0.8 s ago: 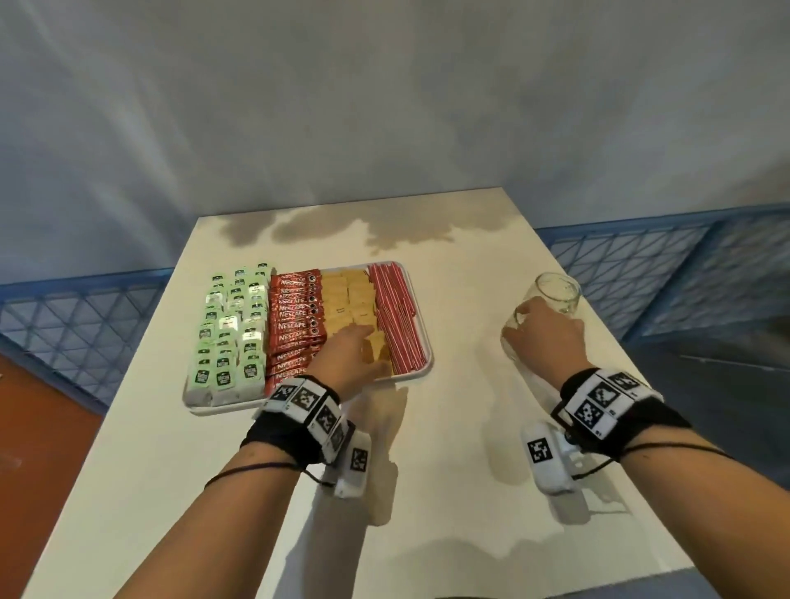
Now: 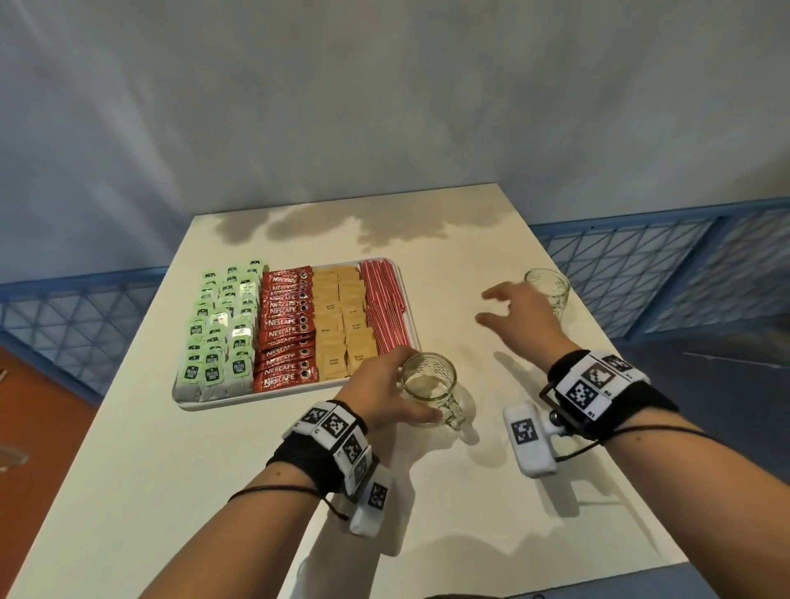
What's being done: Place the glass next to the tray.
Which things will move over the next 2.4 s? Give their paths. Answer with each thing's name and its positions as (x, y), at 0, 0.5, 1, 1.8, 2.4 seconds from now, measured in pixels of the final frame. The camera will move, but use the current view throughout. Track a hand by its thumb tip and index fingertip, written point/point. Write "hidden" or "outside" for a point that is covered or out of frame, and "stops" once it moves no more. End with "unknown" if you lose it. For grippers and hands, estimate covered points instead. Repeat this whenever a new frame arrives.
clear glass mug: (430, 387) (331, 313) (301, 308) (405, 293) (442, 308)
clear glass mug: (546, 291) (503, 282) (422, 264) (420, 258) (420, 258)
left hand: (439, 416)/(420, 358) (353, 332)/(322, 293) (324, 326)/(287, 289) (435, 318)/(398, 272) (451, 326)/(427, 289)
right hand: (478, 316)/(488, 296) (486, 276)/(525, 266) (415, 264)/(438, 234) (422, 278)/(410, 272) (456, 288)/(447, 293)

